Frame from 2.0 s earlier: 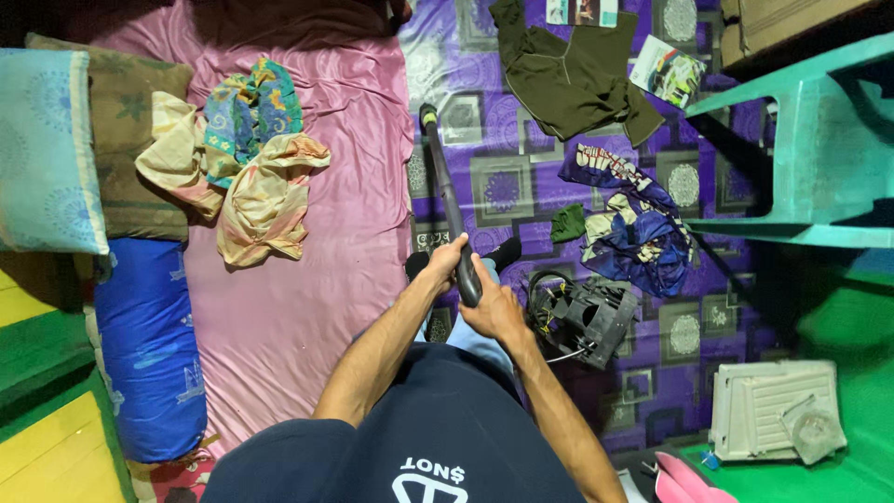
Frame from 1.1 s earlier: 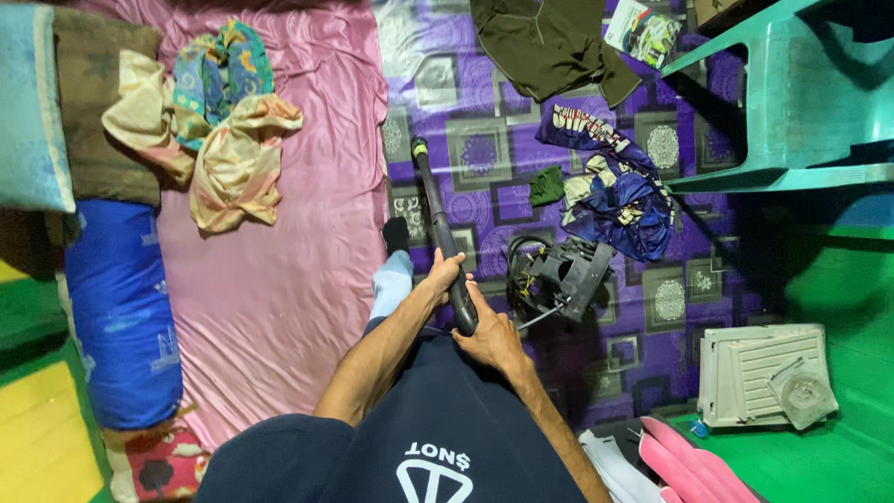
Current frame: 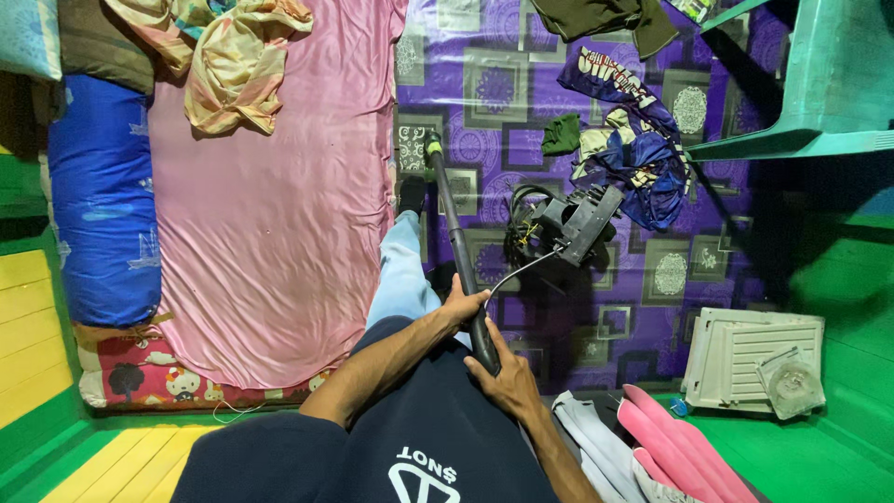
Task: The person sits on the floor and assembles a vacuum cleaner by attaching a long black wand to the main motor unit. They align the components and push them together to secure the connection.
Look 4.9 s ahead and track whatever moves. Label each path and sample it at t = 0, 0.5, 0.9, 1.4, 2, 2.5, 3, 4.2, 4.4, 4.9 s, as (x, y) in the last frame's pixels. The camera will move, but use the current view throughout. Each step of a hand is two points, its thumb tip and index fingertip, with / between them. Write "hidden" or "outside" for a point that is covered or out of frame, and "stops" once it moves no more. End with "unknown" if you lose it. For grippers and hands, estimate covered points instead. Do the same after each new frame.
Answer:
black vacuum wand with green ring: (460, 251) (441, 197) (424, 154) (428, 181) (461, 261) (469, 242) (482, 175) (494, 240) (496, 264) (498, 242)
left hand: (490, 290)/(471, 274) (462, 240)/(443, 231) (434, 205)/(447, 202) (442, 218)/(451, 235) (484, 292)/(478, 309) (485, 282)/(470, 296) (473, 232)/(475, 219) (493, 271)/(488, 292) (504, 298)/(497, 315) (505, 281)/(492, 293)
right hand: (469, 363)/(491, 319) (445, 304)/(472, 255) (425, 256)/(450, 205) (435, 285)/(452, 228) (464, 376)/(489, 319) (454, 350)/(487, 304) (462, 273)/(497, 231) (477, 348)/(510, 294) (478, 377)/(514, 323) (479, 349)/(516, 302)

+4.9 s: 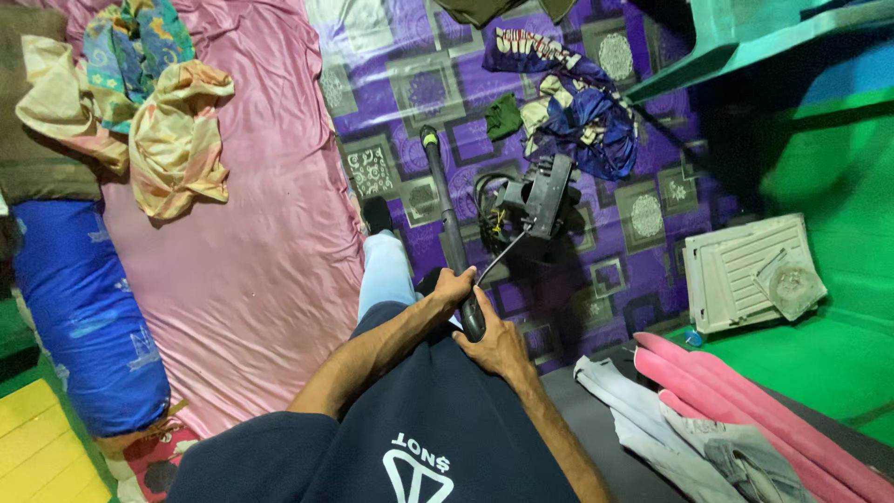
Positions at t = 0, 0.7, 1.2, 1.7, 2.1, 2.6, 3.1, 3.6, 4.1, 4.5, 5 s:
black vacuum wand with green ring: (453, 232) (439, 186) (432, 153) (421, 176) (392, 165) (354, 112) (350, 90) (373, 168) (389, 200) (368, 170) (344, 125)
left hand: (474, 267)/(468, 281) (458, 224)/(443, 236) (451, 198)/(445, 215) (450, 211)/(446, 222) (428, 207)/(424, 222) (390, 152)/(399, 171) (374, 150)/(379, 168) (418, 195)/(415, 214) (434, 238)/(431, 254) (415, 206)/(417, 226) (385, 167)/(400, 189)
right hand: (455, 337)/(479, 284) (426, 277)/(459, 228) (409, 236)/(443, 190) (406, 259)/(444, 212) (379, 245)/(410, 192) (344, 198)/(369, 139) (358, 186)/(376, 128) (378, 260)/(398, 202) (393, 284)/(419, 237) (372, 254)/(398, 209) (351, 215)/(376, 166)

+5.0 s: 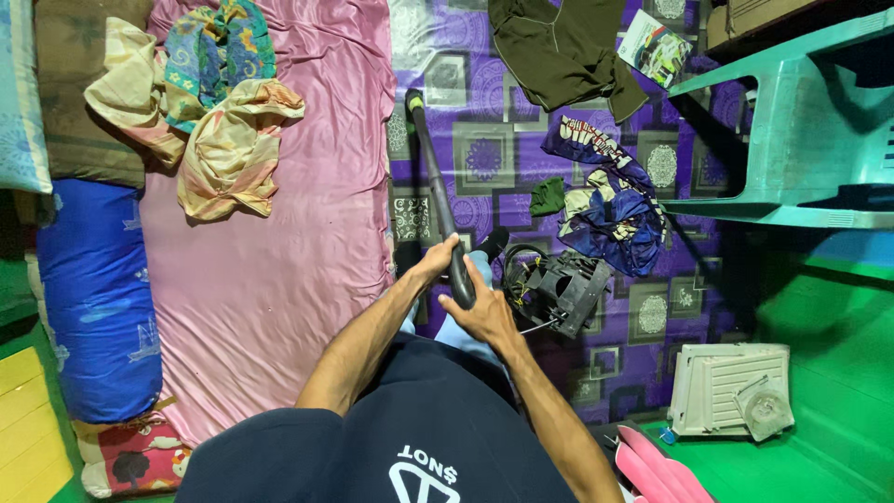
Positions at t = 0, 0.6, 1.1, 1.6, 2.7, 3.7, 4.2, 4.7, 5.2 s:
black vacuum wand with green ring: (439, 197) (436, 165) (454, 216) (478, 247) (496, 146) (477, 33) (480, 2) (482, 52) (463, 135)
left hand: (458, 233)/(466, 255) (444, 218)/(457, 235) (467, 237)/(473, 256) (493, 259)/(486, 274) (507, 187)/(501, 199) (483, 102)/(479, 120) (479, 76)/(476, 98) (484, 101)/(485, 123) (470, 167)/(474, 187)
right hand: (444, 301)/(471, 254) (441, 270)/(463, 217) (453, 314)/(483, 258) (495, 330)/(518, 284) (501, 217)/(532, 184) (463, 109)/(497, 79) (469, 89)/(497, 46) (478, 136)/(506, 91) (475, 218)/(497, 164)

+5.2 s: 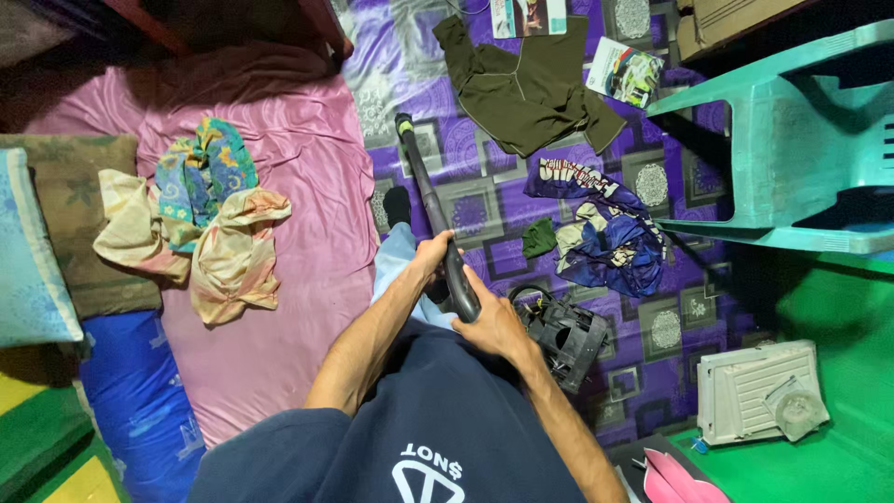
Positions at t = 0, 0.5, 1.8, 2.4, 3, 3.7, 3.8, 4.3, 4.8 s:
black vacuum wand with green ring: (436, 217) (441, 263) (392, 156) (426, 256) (405, 226) (383, 185) (385, 190) (407, 239) (429, 287)
left hand: (451, 231)/(458, 248) (468, 280)/(467, 297) (417, 197)/(426, 214) (458, 265)/(459, 278) (440, 246)/(440, 255) (414, 212)/(419, 224) (415, 216)/(422, 228) (435, 264)/(441, 278) (456, 303)/(459, 317)
right hand: (455, 323)/(470, 260) (464, 371)/(480, 314) (416, 261)/(425, 202) (452, 367)/(461, 302) (430, 334)/(441, 273) (405, 292)/(414, 233) (407, 296)/(416, 237) (427, 352)/(438, 292) (449, 399)/(461, 338)

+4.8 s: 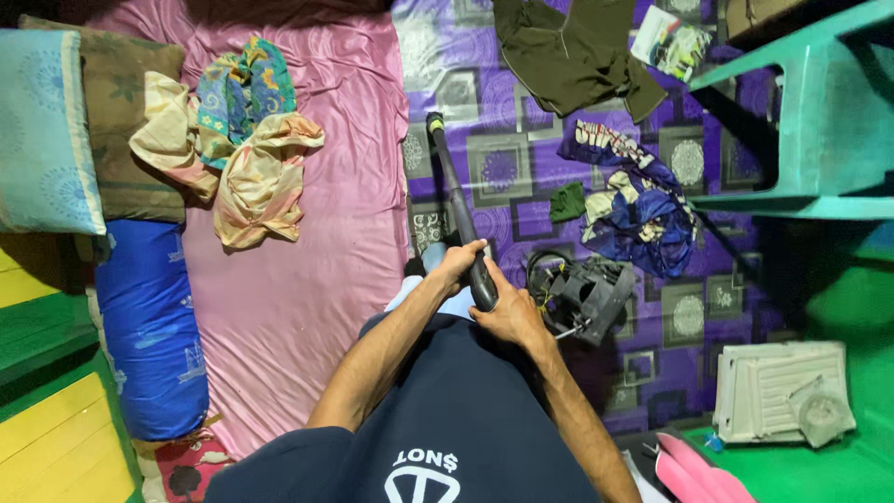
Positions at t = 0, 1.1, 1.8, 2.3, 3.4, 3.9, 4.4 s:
black vacuum wand with green ring: (460, 211) (511, 334) (507, 337) (499, 325) (462, 271) (465, 276) (491, 320)
left hand: (483, 241)/(484, 256) (529, 348)/(509, 332) (530, 355)/(502, 337) (526, 344)/(489, 326) (487, 279)/(479, 273) (488, 279)/(473, 269) (514, 319)/(501, 317)
right hand: (472, 312)/(489, 255) (531, 462)/(549, 396) (531, 457)/(546, 393) (522, 440)/(540, 379) (476, 382)/(497, 322) (481, 388)/(499, 330) (519, 436)/(530, 373)

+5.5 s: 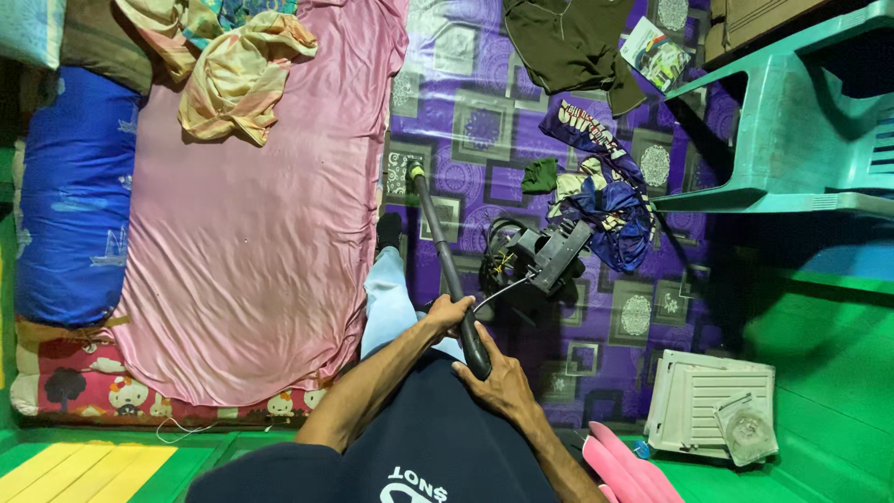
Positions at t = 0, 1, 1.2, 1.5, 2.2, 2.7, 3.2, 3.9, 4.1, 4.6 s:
black vacuum wand with green ring: (448, 268) (435, 227) (441, 242) (454, 281) (463, 281) (451, 171) (438, 139) (456, 214) (459, 237) (457, 241)
left hand: (472, 296)/(463, 311) (459, 259)/(454, 272) (462, 265)/(461, 283) (473, 293)/(470, 313) (485, 294)/(480, 312) (470, 199)/(467, 213) (456, 172)/(456, 188) (476, 242)/(463, 263) (479, 265)/(466, 287) (480, 269)/(469, 285)
right hand: (455, 368)/(480, 320) (437, 315)/(461, 271) (442, 331)/(469, 285) (460, 373)/(485, 323) (475, 376)/(502, 323) (445, 252)/(477, 212) (432, 213)/(462, 175) (456, 292)/(487, 253) (460, 315)/(490, 275) (459, 313)/(489, 276)

